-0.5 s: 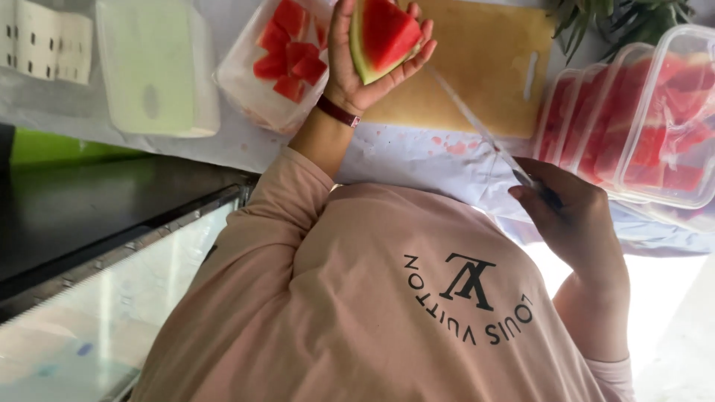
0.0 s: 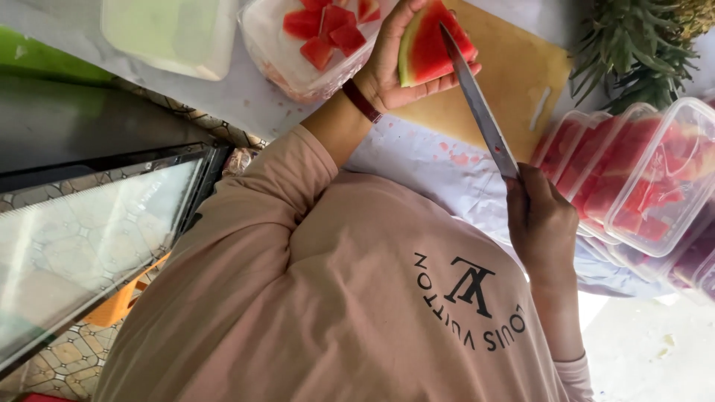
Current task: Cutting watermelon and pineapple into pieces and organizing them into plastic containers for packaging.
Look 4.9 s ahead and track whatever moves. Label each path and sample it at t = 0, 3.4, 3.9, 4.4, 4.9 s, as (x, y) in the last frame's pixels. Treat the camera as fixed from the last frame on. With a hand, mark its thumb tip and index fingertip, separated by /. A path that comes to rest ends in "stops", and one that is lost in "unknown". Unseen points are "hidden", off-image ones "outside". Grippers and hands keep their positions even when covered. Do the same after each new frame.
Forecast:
black-handled kitchen knife: (487, 125) (415, 51) (412, 56) (373, 71) (374, 99)
watermelon wedge: (431, 45) hidden hidden (262, 29) (269, 52)
right hand: (515, 182)/(516, 176) (449, 61)/(465, 75) (443, 75)/(460, 81) (407, 99)/(427, 108) (408, 123)/(426, 131)

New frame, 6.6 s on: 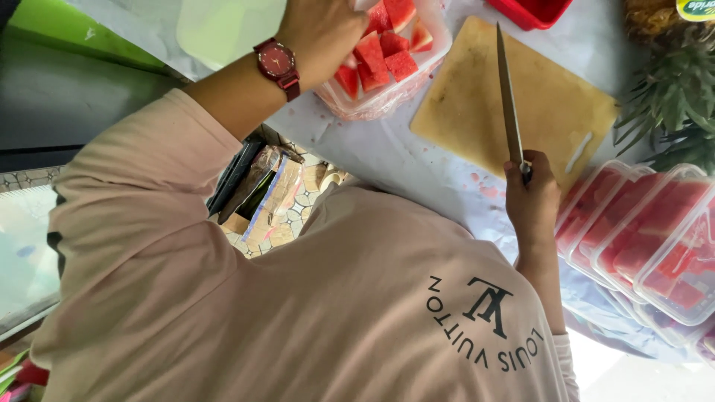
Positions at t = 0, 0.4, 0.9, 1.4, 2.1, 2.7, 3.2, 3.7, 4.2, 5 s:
black-handled kitchen knife: (512, 125) (512, 125) (517, 120) (503, 103) (493, 114) stops
clear container of watermelon pieces: (380, 47) (380, 47) (380, 47) (354, 52) (369, 41) (373, 42) (375, 37) (621, 181) (676, 247) outside
left hand: (358, 64)/(350, 31) (384, 48)/(388, 29) (384, 63)/(369, 31) (319, 61)/(324, 61) (327, 116)/(317, 79) (317, 110)/(325, 84) (307, 101)/(314, 63) (503, 113)/(540, 62) (278, 33)/outside (284, 43)/outside
right hand: (510, 165)/(520, 159) (513, 166)/(519, 162) (520, 164)/(527, 143) (507, 103)/(505, 84) (429, 10)/(438, 1) (451, 5)/(445, 10) (460, 6)/(459, 3) (651, 257)/(704, 246) (644, 318)/(640, 321) (710, 358)/outside

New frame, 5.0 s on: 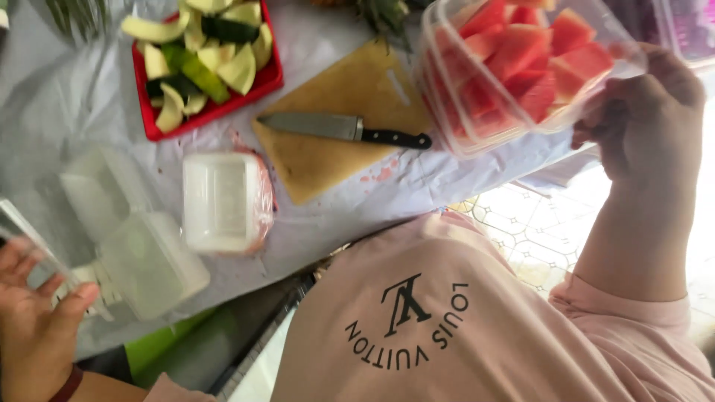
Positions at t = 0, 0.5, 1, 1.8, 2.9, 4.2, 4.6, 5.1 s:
clear container of watermelon pieces: (542, 56) (539, 46) (539, 46) (520, 41) (502, 44) (498, 46) (501, 41) (513, 50)
clear plastic lid: (47, 255) (569, 13) outside (519, 38) (498, 42) (503, 47) (508, 41) (517, 49)
left hand: (95, 284)/(39, 237) (437, 102)/outside unknown
right hand: (608, 86)/(608, 63) (647, 96)/outside outside (613, 29)/outside (569, 48)/outside (476, 81)/outside (477, 74)/outside (477, 85)/outside

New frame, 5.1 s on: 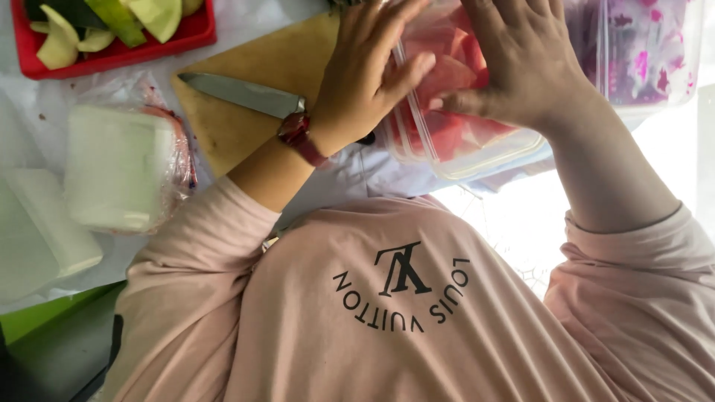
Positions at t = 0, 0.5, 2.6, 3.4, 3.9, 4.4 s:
clear container of watermelon pieces: (469, 84) (448, 90) outside hidden hidden hidden
clear plastic lid: (474, 80) (453, 86) hidden hidden hidden hidden
left hand: (427, 50)/outside (438, 146)/(397, 8) (391, 138)/(347, 54) (383, 118)/(360, 75) (236, 114)/(237, 108) (149, 146)/(150, 150)

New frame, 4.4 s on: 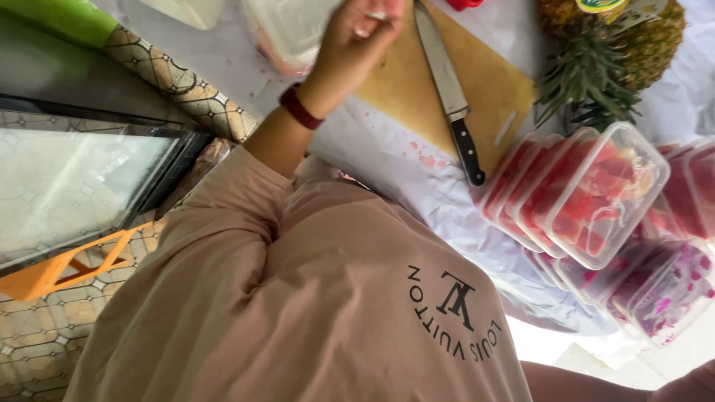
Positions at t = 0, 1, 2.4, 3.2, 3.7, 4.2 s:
black-handled kitchen knife: (450, 95) (450, 95) (463, 98) (540, 117) (556, 102) (546, 146)
plastic-wrapped stack of empty containers: (293, 29) (362, 7) hidden hidden outside outside
golden pineapple: (581, 13) (581, 13) (581, 13) (598, 1) outside outside
yellow pineapple label: (601, 6) (601, 6) hidden hidden (598, 11) outside
left hand: (397, 23)/(391, 25) (306, 45)/(309, 53) unknown

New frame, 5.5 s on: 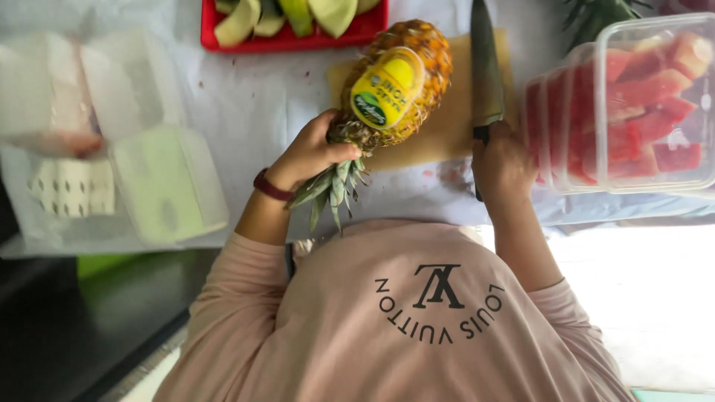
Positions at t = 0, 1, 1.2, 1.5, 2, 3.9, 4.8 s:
black-handled kitchen knife: (486, 89) (385, 149) (385, 149) (385, 149) (385, 149) (468, 168) (475, 172)
golden pineapple: (400, 84) (387, 91) (382, 86) (375, 97) (373, 124) hidden (435, 116)
yellow pineapple label: (387, 88) (486, 62) (479, 65) (465, 53) outside hidden hidden
left hand: (364, 155)/(357, 126) (359, 144)/(324, 110) (347, 137)/(321, 99) (325, 137)/(315, 89) (334, 159)/(316, 114) unknown
right hand: (478, 149)/(493, 140) (468, 67)/(467, 53) (469, 61)/(461, 67) (442, 66)/(456, 47) outside (488, 179)/(485, 163) (488, 207)/(503, 211)

